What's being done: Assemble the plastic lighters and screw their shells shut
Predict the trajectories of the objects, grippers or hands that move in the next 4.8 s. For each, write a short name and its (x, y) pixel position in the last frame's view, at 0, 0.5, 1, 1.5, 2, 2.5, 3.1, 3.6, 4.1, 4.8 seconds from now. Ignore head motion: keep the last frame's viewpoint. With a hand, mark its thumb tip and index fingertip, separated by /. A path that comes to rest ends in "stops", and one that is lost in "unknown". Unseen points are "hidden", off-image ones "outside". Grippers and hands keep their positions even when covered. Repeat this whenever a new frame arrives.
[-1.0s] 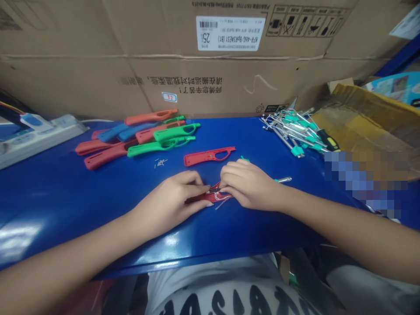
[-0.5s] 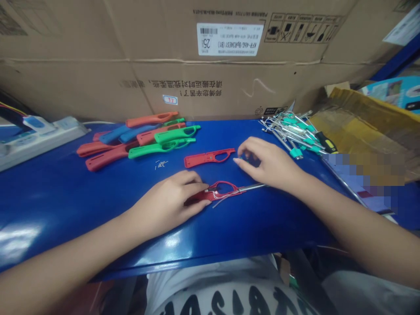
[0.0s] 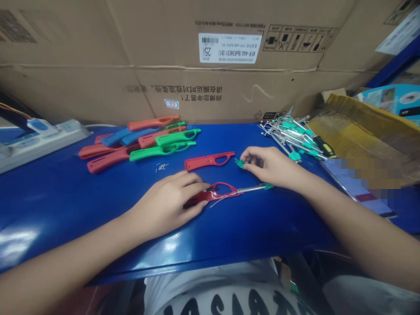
green plastic trigger: (240, 164) (234, 163) (229, 166) (223, 187) (219, 189) (218, 191) (218, 191) (217, 190) (215, 193) (213, 196)
left hand: (205, 200)/(211, 189) (205, 199)/(210, 191) (205, 198)/(210, 191) (207, 200)/(211, 190) (208, 200)/(212, 190) (209, 200)/(212, 189) (210, 199)/(214, 190) (209, 200)/(213, 188) (216, 200)/(216, 192) (213, 200)/(213, 195)
right hand: (243, 166)/(241, 164) (234, 166)/(236, 168) (237, 168)/(234, 170) (231, 187)/(230, 192) (230, 188)/(226, 193) (229, 192)/(228, 197) (231, 193)/(233, 199) (233, 197)/(231, 199) (225, 198)/(225, 200) (221, 200)/(216, 189)

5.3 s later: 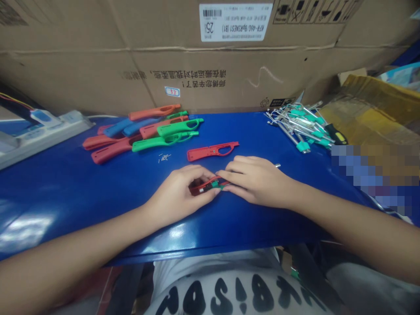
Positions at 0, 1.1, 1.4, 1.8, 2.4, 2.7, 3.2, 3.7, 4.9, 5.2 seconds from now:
red lighter body with metal nozzle: (211, 184) (210, 181) (208, 178) (207, 179) (205, 178) (204, 177) (204, 178) (206, 178) stops
green plastic trigger: (217, 185) (217, 183) (216, 180) (215, 180) (212, 175) (211, 173) (211, 175) (213, 176) (217, 179) (217, 177)
left hand: (217, 189)/(216, 184) (215, 185)/(218, 177) (214, 184)/(217, 174) (213, 183)/(212, 179) (209, 173)/(209, 172) (207, 171)/(208, 174) (207, 171)/(207, 174) (215, 175)/(207, 177) (216, 181)/(211, 178) (215, 179)/(213, 174)
right hand: (225, 188)/(220, 179) (228, 187)/(221, 175) (229, 180)/(223, 174) (229, 183)/(223, 174) (231, 179)/(228, 178) (236, 176)/(235, 170) (237, 174)/(235, 173) (237, 174)/(238, 174) (233, 185)/(234, 182) (233, 177)/(236, 182)

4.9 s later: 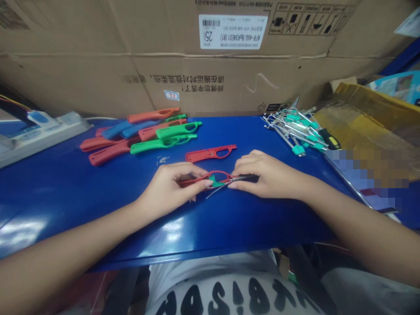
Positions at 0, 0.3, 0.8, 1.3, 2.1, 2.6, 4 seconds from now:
red lighter body with metal nozzle: (206, 180) (207, 180) (210, 182) (209, 182) (214, 176) stops
green plastic trigger: (215, 182) (215, 180) (218, 179) (217, 179) (224, 174) stops
left hand: (213, 184)/(209, 180) (213, 182)/(211, 177) (210, 178)/(209, 179) (209, 179)/(209, 182) (204, 185)/(209, 167) (202, 184)/(211, 169) (201, 183)/(213, 170)
right hand: (230, 188)/(231, 185) (230, 180)/(233, 185) (235, 180)/(243, 187) (234, 181)/(239, 187) (240, 175)/(248, 175) (275, 134)/(268, 120) (282, 130)/(277, 126)

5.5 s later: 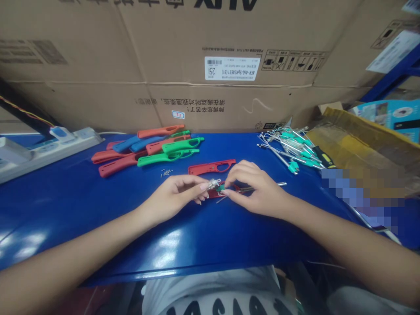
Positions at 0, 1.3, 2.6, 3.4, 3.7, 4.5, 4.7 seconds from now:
small silver metal part: (215, 184) (211, 186) (216, 193) stops
left hand: (210, 185)/(213, 188) (210, 187)/(208, 190) (215, 195)/(214, 198) stops

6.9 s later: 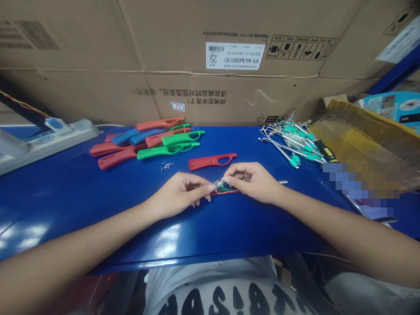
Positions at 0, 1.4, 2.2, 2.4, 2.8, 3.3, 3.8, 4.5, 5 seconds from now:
small silver metal part: (218, 184) (209, 189) (210, 190) (210, 190) (210, 190) (212, 189) hidden hidden hidden
left hand: (217, 188)/(217, 194) (205, 192)/(209, 190) (206, 195)/(207, 193) (208, 194)/(208, 193) (208, 193)/(207, 192) (204, 191)/(208, 186) (208, 196)/(222, 195) stops
right hand: (221, 180)/(225, 183) (226, 175)/(222, 175) (227, 205)/(209, 192) (227, 205)/(208, 193) (234, 211)/(212, 193) (234, 191)/(233, 191) (236, 193)/(235, 194) (239, 191)/(234, 192) (241, 188)/(237, 190)

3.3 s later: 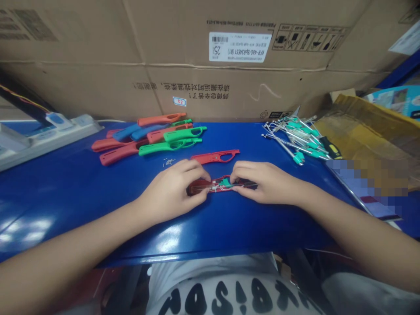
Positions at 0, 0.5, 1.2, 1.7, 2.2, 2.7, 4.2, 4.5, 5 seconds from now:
red lighter shell half: (215, 157) (215, 157) (215, 157) (215, 157) (215, 157) (215, 157) hidden (215, 157) (226, 158)
left hand: (206, 188)/(211, 183) (210, 193)/(225, 191) (211, 193)/(226, 191) (211, 193)/(225, 191) (210, 192)/(227, 189) (210, 193)/(228, 189) (211, 192)/(229, 190) (210, 190)/(225, 188) (211, 190)/(225, 188)
right hand: (237, 188)/(235, 188) (239, 190)/(238, 191) (241, 188)/(237, 188) (244, 185)/(240, 186) (242, 186)/(239, 185) (241, 176)/(236, 177) unknown

